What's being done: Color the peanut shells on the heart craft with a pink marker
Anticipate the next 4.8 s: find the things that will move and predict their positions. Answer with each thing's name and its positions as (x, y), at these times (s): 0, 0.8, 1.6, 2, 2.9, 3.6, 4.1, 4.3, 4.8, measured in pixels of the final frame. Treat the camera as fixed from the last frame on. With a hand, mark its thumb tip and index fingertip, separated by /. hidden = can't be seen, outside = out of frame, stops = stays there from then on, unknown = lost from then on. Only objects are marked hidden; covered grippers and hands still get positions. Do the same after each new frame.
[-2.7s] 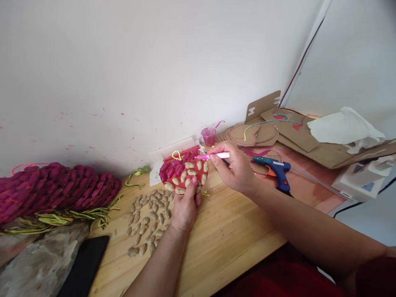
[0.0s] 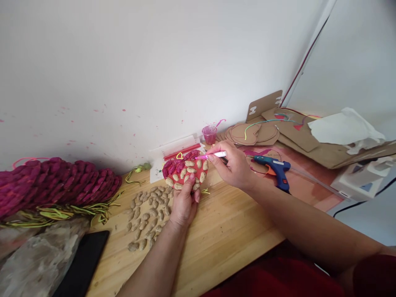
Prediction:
right hand: (211, 154)/(210, 155) (212, 154)/(212, 155) (211, 155)/(210, 155) (214, 153)/(213, 154) (207, 162)/(205, 164) (209, 159)/(207, 159) stops

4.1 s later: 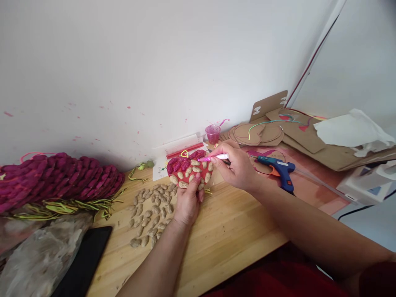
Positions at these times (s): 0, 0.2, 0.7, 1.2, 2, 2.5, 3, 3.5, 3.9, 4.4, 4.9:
pink and white marker: (213, 158) (215, 156) (214, 158) (213, 158) (216, 154) (217, 153) (214, 155) (217, 153) (215, 156) (217, 154) (221, 146)
right hand: (213, 157)/(211, 158) (214, 155)/(213, 157) (213, 156)/(211, 157) (213, 157)/(211, 158) (214, 155)/(213, 156) (215, 154)/(214, 154) (213, 154)/(212, 155) (214, 153)/(214, 154) (214, 156)/(212, 157) (215, 155)/(214, 156) (220, 143)/(219, 144)

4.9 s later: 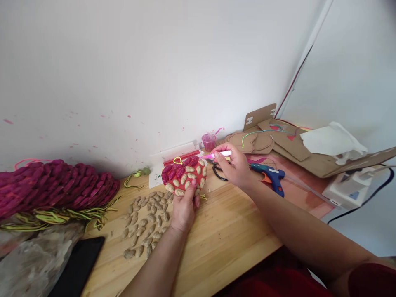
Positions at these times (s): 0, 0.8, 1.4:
pink and white marker: (217, 154) (210, 135) (209, 134)
right hand: (215, 152)/(215, 152) (209, 136)/(209, 136) (205, 135)/(209, 138)

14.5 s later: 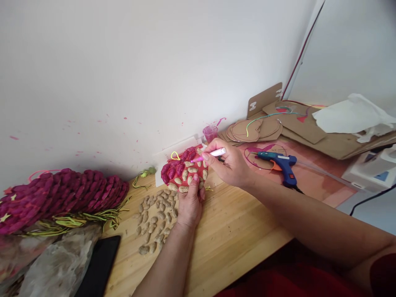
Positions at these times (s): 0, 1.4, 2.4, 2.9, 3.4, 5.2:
pink and white marker: (209, 155) (208, 158) (219, 136) (212, 124) (210, 126) (215, 158)
right hand: (202, 157)/(206, 157) (202, 157)/(205, 159) (214, 131)/(219, 134) (209, 124)/(210, 125) (206, 128)/(210, 129) (212, 158)/(215, 160)

